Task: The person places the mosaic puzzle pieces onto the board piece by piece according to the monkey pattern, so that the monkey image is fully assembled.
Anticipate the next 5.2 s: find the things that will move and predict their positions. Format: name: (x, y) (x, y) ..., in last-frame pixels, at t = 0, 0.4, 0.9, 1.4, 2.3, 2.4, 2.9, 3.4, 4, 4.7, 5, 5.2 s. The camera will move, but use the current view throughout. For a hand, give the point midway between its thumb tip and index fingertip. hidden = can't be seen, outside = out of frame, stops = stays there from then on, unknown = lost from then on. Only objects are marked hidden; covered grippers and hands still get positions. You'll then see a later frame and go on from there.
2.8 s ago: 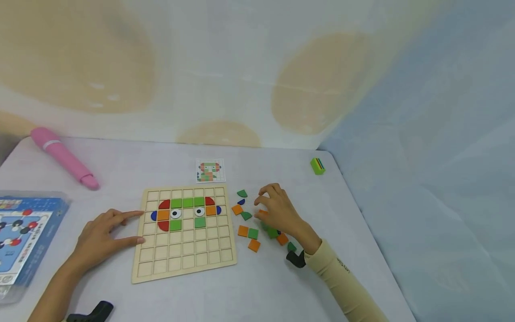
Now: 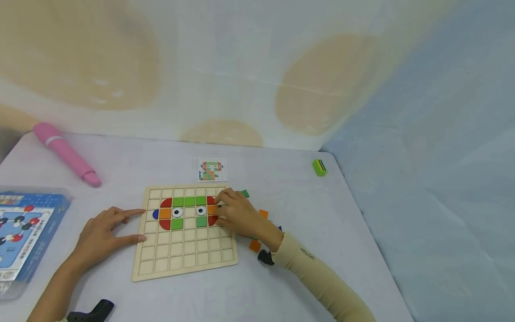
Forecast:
blue semicircle tile: (243, 202) (243, 202) (243, 202) (243, 202) (244, 199) (244, 199) (243, 199) (197, 214) (149, 237) (146, 239) stops
right hand: (215, 219) (216, 217) (246, 212) (254, 208) (245, 204) (245, 204) (243, 201) (197, 216) (150, 240) (153, 235) (175, 219) (200, 212)

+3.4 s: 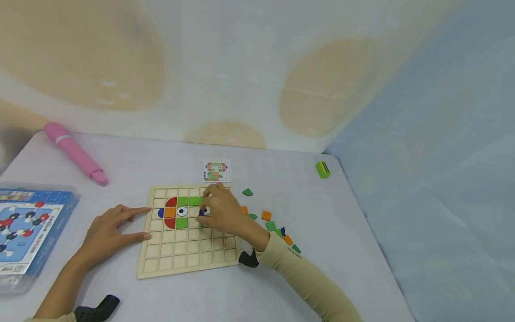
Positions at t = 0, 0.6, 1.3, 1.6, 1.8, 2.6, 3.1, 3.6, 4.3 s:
blue semicircle tile: (201, 213) (155, 235) (151, 237) stops
green quarter-circle tile: (248, 192) (248, 192) (248, 192) (248, 192) (248, 192) (248, 192) (248, 193) (253, 201) hidden
right hand: (202, 215) (155, 238) (158, 233) (180, 217) (205, 211) (260, 209) (249, 195) (255, 196) unknown

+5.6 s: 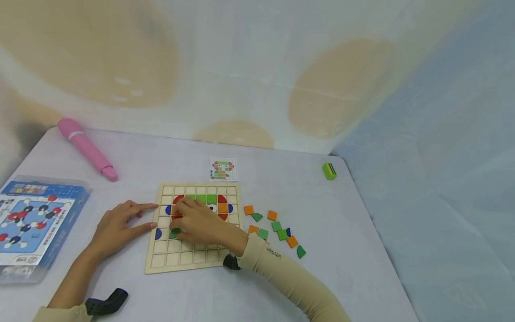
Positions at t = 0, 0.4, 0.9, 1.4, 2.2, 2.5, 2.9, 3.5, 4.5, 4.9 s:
orange square tile: (249, 210) (249, 210) (249, 210) (249, 210) (209, 226) (189, 232) stops
orange square tile: (272, 216) (272, 216) (272, 216) (272, 216) (272, 216) (272, 216) (272, 216) (272, 216) (272, 216) (257, 216)
right hand: (176, 234) (177, 235) (182, 228) (248, 209) (211, 226) (192, 232) (189, 233) (234, 218) (271, 219) (255, 217)

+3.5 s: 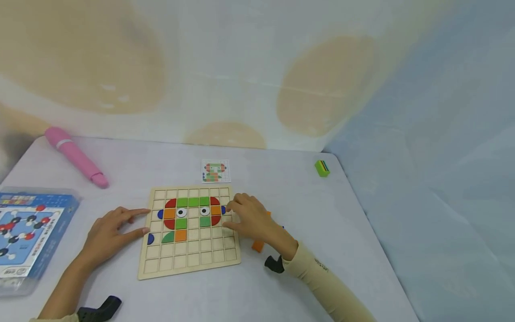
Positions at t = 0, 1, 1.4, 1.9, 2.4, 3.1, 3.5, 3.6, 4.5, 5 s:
orange square tile: (268, 214) (265, 216) (250, 216) (200, 230) (193, 233) stops
right hand: (227, 220) (265, 218) (248, 218) (201, 231) (192, 235) (232, 219) (265, 215) (277, 219) (289, 228) (285, 231)

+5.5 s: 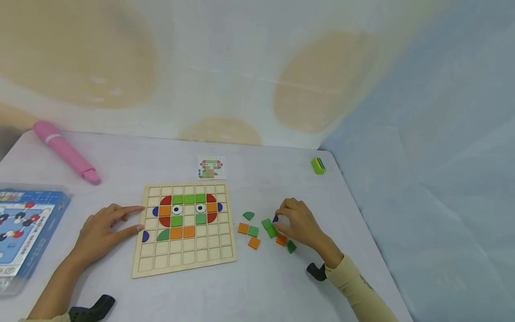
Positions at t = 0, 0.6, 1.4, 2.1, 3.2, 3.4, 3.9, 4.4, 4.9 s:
blue semicircle tile: (275, 219) (176, 244) (147, 249) stops
lime green square tile: (272, 232) hidden hidden hidden (270, 233) (266, 230) (196, 240) (162, 247) (162, 247)
right hand: (274, 222) (177, 245) (151, 248) (187, 233) (272, 235) (267, 233) (200, 241) (166, 247) (168, 246)

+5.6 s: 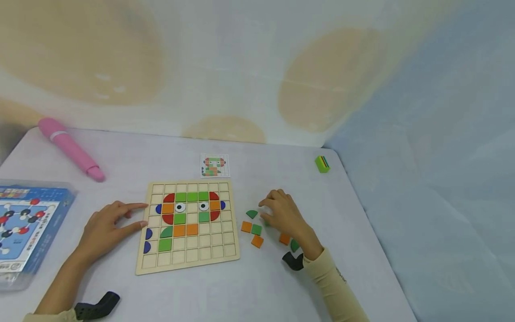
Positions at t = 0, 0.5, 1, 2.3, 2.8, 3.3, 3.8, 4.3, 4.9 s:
mint green square tile: (267, 223) (269, 222) (225, 231) (179, 243) stops
orange square tile: (257, 241) (257, 241) hidden hidden (257, 241) (253, 240) (198, 243) (191, 242) (192, 242)
right hand: (262, 212) (271, 224) (228, 232) (218, 233) (262, 237) (255, 242) (203, 243) (194, 242) (251, 216)

